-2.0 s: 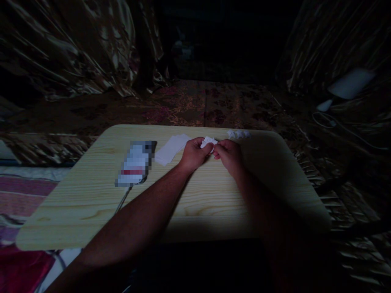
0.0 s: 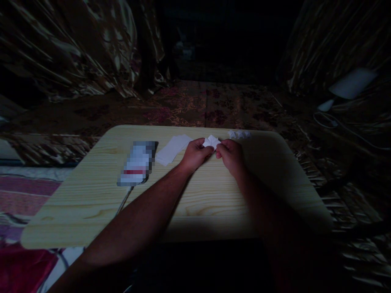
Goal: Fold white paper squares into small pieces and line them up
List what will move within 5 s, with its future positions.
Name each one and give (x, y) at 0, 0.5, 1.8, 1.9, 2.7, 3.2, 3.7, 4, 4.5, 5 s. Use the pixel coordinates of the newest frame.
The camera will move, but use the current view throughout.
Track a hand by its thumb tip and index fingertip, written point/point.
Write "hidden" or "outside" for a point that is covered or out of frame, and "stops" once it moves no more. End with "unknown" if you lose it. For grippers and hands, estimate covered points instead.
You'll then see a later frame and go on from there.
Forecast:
left hand: (215, 149)/(212, 149) (213, 146)/(209, 149) (215, 147)/(211, 150) (215, 147)/(211, 151) (215, 148)/(210, 151) (215, 147)/(210, 149) (205, 140)/(206, 142) (210, 144)/(214, 144) (211, 146)/(211, 138) (216, 148)/(211, 141)
right hand: (217, 146)/(217, 149) (216, 145)/(217, 148) (217, 146)/(217, 148) (217, 147)/(218, 148) (216, 147)/(218, 150) (217, 147)/(218, 150) (218, 143)/(219, 146) (217, 144)/(217, 145) (220, 143)/(219, 140) (219, 145)/(220, 142)

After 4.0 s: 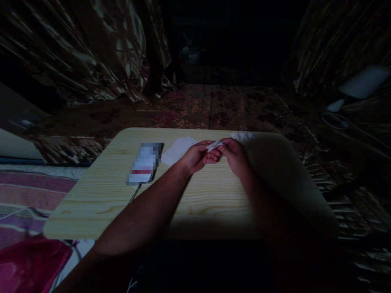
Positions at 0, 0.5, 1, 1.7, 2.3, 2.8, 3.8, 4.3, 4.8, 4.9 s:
small folded white paper: (215, 146) (216, 149) (219, 144) (217, 155) (216, 154) (217, 155) (217, 151) stops

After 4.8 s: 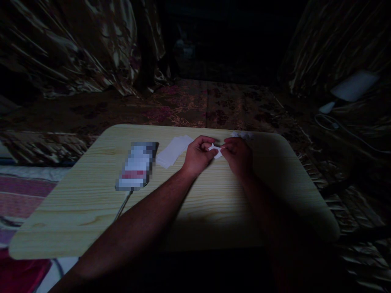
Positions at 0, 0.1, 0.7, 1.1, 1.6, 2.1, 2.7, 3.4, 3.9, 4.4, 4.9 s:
right hand: (222, 149)/(225, 142) (221, 151)/(225, 142) (222, 150)/(224, 144) (222, 150)/(224, 145) (220, 149)/(221, 146) (220, 150)/(221, 149) stops

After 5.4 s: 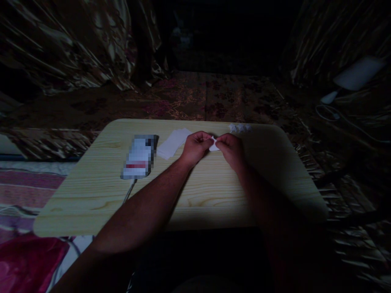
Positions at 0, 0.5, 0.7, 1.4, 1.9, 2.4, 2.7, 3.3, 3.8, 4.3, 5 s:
right hand: (216, 143)/(216, 142) (218, 141)/(219, 137) (219, 141)/(219, 136) (217, 142)/(219, 136) (216, 140)/(219, 130) (216, 142)/(216, 137) (215, 141)/(216, 141) (215, 141)/(214, 140) (218, 142)/(214, 141) (218, 142)/(217, 133) (216, 140)/(216, 140)

